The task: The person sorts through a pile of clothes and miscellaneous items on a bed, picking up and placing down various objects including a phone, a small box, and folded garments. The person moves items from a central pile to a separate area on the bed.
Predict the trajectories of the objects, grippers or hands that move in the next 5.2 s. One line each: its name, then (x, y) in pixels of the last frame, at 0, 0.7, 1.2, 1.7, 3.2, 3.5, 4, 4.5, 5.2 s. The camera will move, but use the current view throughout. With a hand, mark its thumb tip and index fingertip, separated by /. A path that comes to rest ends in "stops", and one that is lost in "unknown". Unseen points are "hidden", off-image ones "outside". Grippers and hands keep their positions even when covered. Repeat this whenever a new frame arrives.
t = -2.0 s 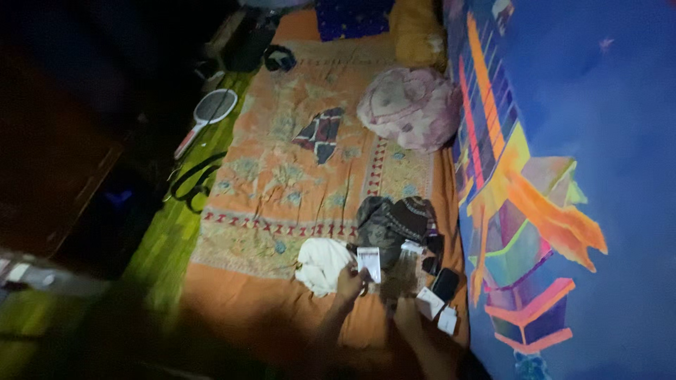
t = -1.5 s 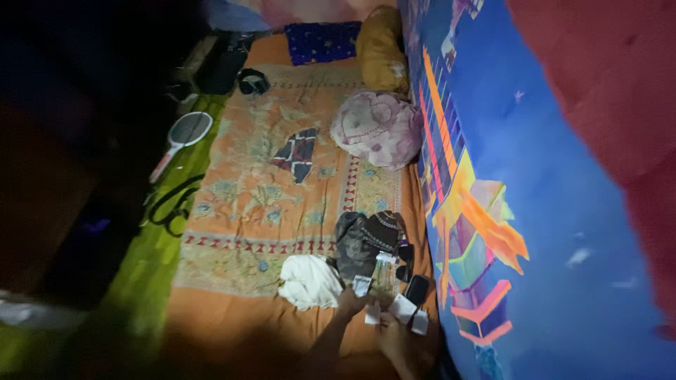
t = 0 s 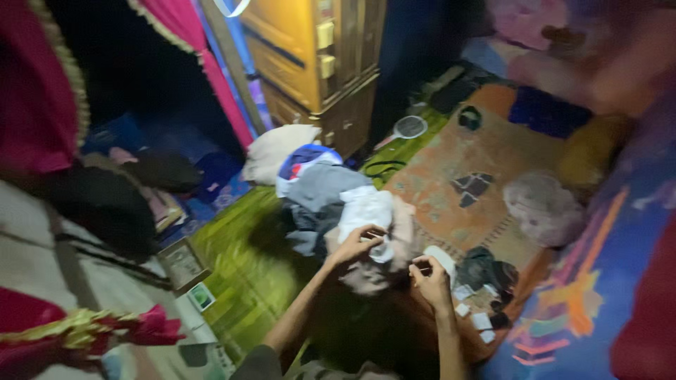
crumpled white cloth: (364, 214) (372, 218) (371, 218) (372, 202) (336, 138) (348, 150) (354, 170) (390, 293) (414, 305)
left hand: (380, 242)/(383, 235) (327, 207)/(329, 201) (333, 184)/(334, 182) (351, 171)/(354, 173) (322, 127)/(342, 118) (344, 141)/(351, 135) (340, 161)/(356, 152) (372, 239)/(387, 256) (412, 304)/(417, 301)
right hand: (412, 268)/(415, 264) (372, 216)/(400, 200) (375, 217)/(379, 203) (384, 203)/(389, 192) (343, 134)/(347, 135) (372, 146)/(376, 143) (376, 175)/(370, 163) (388, 298)/(396, 295) (426, 340)/(436, 337)

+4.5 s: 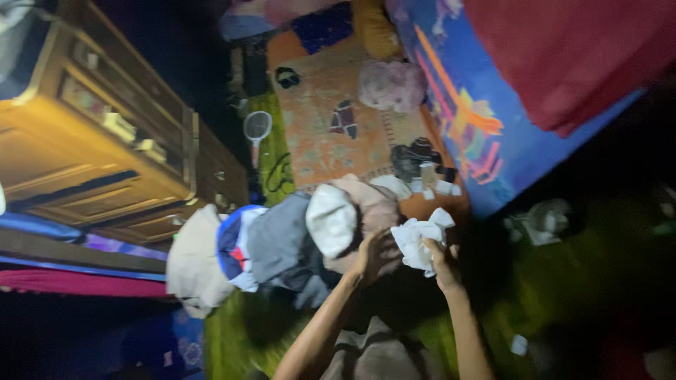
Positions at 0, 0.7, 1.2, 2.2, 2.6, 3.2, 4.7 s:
crumpled white cloth: (421, 240) (433, 228) (496, 185) (452, 161) (458, 176) (409, 173) (378, 165)
left hand: (380, 227)/(398, 223) (443, 226)/(443, 221) (494, 171)/(493, 157) (467, 160)/(454, 145) (460, 172)/(447, 171) (413, 167)/(402, 165) (451, 144)/(443, 147)
right hand: (427, 243)/(426, 235) (474, 232)/(471, 223) (517, 176)/(520, 171) (482, 154)/(473, 142) (481, 156)/(472, 150) (416, 163)/(413, 154) (442, 147)/(437, 146)

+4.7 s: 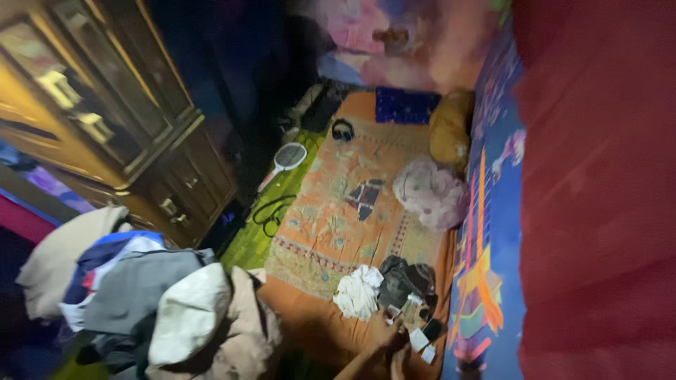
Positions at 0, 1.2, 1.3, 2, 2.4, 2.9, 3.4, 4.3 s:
light beige garment: (61, 256) (61, 256) (61, 256) (61, 256) (61, 256) (93, 235) (114, 246) (89, 231)
left hand: (403, 316)/(395, 312) (203, 332)/(202, 329) (154, 349)/(152, 346) outside outside outside (25, 238)/(23, 233) (11, 237)/(6, 233)
right hand: (388, 313)/(386, 306) (291, 347)/(289, 339) (266, 348)/(266, 339) (134, 330)/(145, 317) (110, 260)/(120, 247) (70, 205)/(72, 165) (90, 203)/(101, 187) (12, 173)/(19, 164)

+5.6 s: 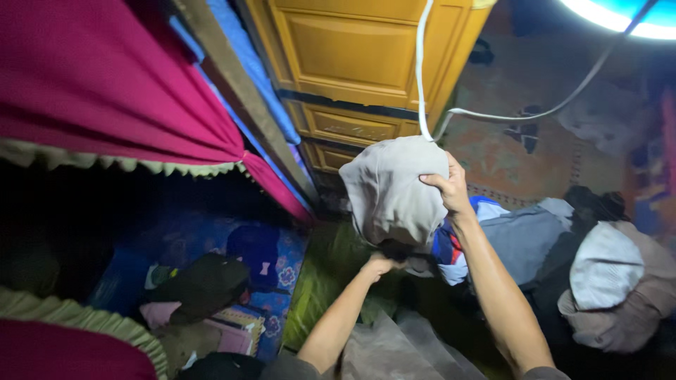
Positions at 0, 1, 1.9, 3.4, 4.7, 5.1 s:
light beige garment: (395, 192) (361, 216) (525, 297) outside outside (627, 229)
left hand: (400, 240)/(400, 235) (335, 226)/(346, 214) (494, 335)/(484, 268) outside outside (616, 251)/(601, 244)
right hand: (424, 178)/(426, 155) (398, 233)/(387, 218) (532, 329)/(531, 318) outside outside (642, 230)/(637, 214)

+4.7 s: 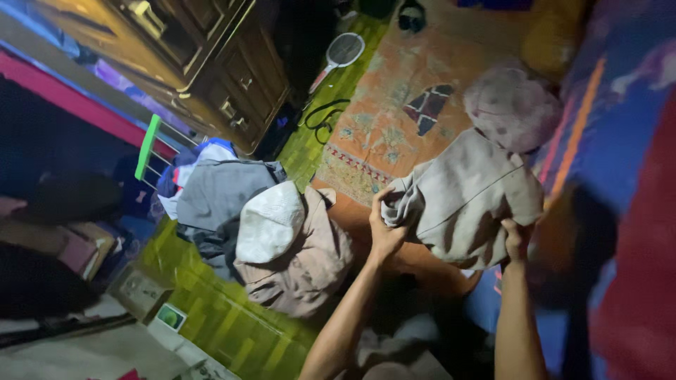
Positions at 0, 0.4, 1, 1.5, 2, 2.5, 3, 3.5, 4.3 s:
light beige garment: (468, 201) (426, 193) (386, 202) (381, 206) (373, 206) (373, 206) hidden hidden hidden
left hand: (415, 214)/(394, 190) (397, 210)/(384, 200) (373, 208)/(362, 201) (392, 210)/(380, 205) (407, 155)/(413, 152) (358, 213)/(366, 207) (263, 240)/(265, 228) (176, 254)/(172, 237) (177, 193)/(170, 178)
right hand: (501, 225)/(515, 203) (442, 197)/(447, 181) (390, 203)/(402, 183) (398, 195)/(412, 180) (447, 180)/(440, 179) (429, 214)/(425, 213) (363, 292)/(361, 288) (261, 278)/(267, 266) (294, 212)/(304, 197)

